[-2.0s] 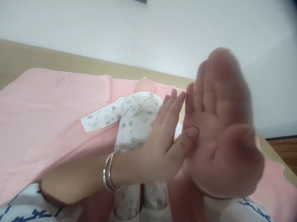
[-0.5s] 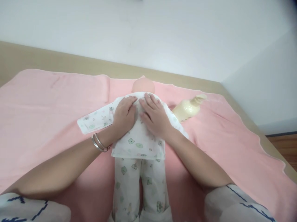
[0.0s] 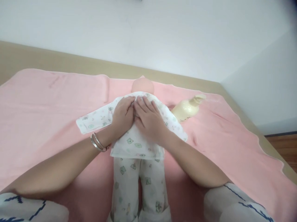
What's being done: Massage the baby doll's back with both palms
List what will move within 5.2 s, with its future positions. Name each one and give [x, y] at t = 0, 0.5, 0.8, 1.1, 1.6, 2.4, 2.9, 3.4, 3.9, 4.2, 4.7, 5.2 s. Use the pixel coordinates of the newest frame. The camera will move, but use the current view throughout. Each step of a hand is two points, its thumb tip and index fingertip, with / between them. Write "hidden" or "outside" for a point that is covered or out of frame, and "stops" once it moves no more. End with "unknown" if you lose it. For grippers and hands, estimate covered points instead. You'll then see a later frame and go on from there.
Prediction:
left hand: [132, 105]/[138, 100] [132, 106]/[137, 100] [134, 105]/[135, 97] [141, 113]/[141, 103] [134, 103]/[137, 102] [138, 108]/[136, 99] [138, 108]/[136, 99] [138, 108]/[136, 99] [138, 108]/[136, 99] [138, 108]/[136, 99] [139, 115]/[142, 108] [137, 107]/[139, 111]
right hand: [136, 116]/[135, 102] [133, 124]/[135, 106] [143, 107]/[148, 95] [147, 104]/[154, 96] [140, 117]/[144, 103] [143, 116]/[143, 105] [146, 107]/[147, 97] [146, 107]/[147, 97] [146, 107]/[147, 97] [146, 107]/[147, 97] [145, 109]/[147, 97] [141, 118]/[141, 106]

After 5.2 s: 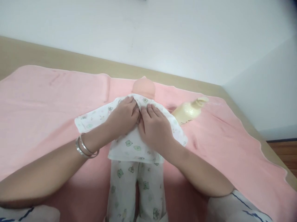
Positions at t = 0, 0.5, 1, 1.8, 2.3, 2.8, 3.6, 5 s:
left hand: [137, 108]/[139, 112] [140, 114]/[141, 106] [140, 110]/[137, 99] [140, 110]/[138, 98] [140, 110]/[137, 99] [139, 111]/[141, 103] [139, 108]/[142, 111] [140, 110]/[138, 99]
right hand: [141, 119]/[142, 107] [148, 106]/[151, 98] [146, 115]/[145, 112] [147, 111]/[148, 100] [147, 111]/[148, 100] [145, 114]/[147, 105] [144, 118]/[145, 109] [147, 110]/[147, 99]

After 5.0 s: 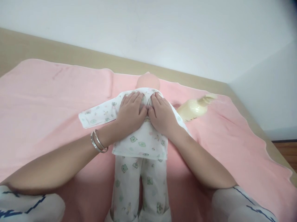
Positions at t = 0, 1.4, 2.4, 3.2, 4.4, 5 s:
right hand: [151, 106]/[151, 95] [147, 109]/[152, 98] [145, 113]/[150, 99] [148, 108]/[149, 96] stops

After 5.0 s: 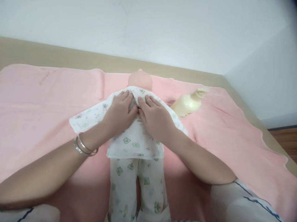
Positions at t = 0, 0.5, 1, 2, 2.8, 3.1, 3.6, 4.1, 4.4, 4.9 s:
left hand: [135, 104]/[136, 96] [136, 105]/[134, 94] [135, 107]/[136, 96] [136, 106]/[136, 96] [136, 104]/[136, 95] [135, 106]/[136, 96] [136, 107]/[137, 97] [136, 107]/[133, 96] [137, 113]/[139, 103] [134, 105]/[133, 95]

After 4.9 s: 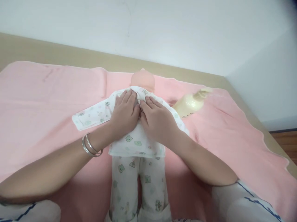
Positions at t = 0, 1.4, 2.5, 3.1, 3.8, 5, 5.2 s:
left hand: [137, 104]/[135, 93] [136, 103]/[137, 95] [136, 103]/[136, 94] [142, 112]/[141, 100] [134, 100]/[135, 95] [139, 107]/[135, 97] [140, 112]/[137, 100]
right hand: [143, 112]/[140, 100] [143, 106]/[142, 94] [141, 108]/[143, 95] [144, 102]/[147, 90] [142, 105]/[145, 91] [145, 104]/[146, 91] [145, 103]/[147, 91]

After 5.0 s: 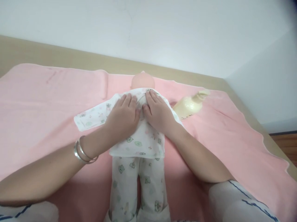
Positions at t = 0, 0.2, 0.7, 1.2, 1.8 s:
left hand: [139, 109]/[135, 98] [140, 113]/[137, 102] [136, 103]/[134, 95] [136, 103]/[134, 95] [138, 114]/[139, 105]
right hand: [145, 105]/[146, 93] [145, 105]/[147, 92] [139, 114]/[142, 99] [140, 108]/[145, 94] [141, 107]/[147, 92]

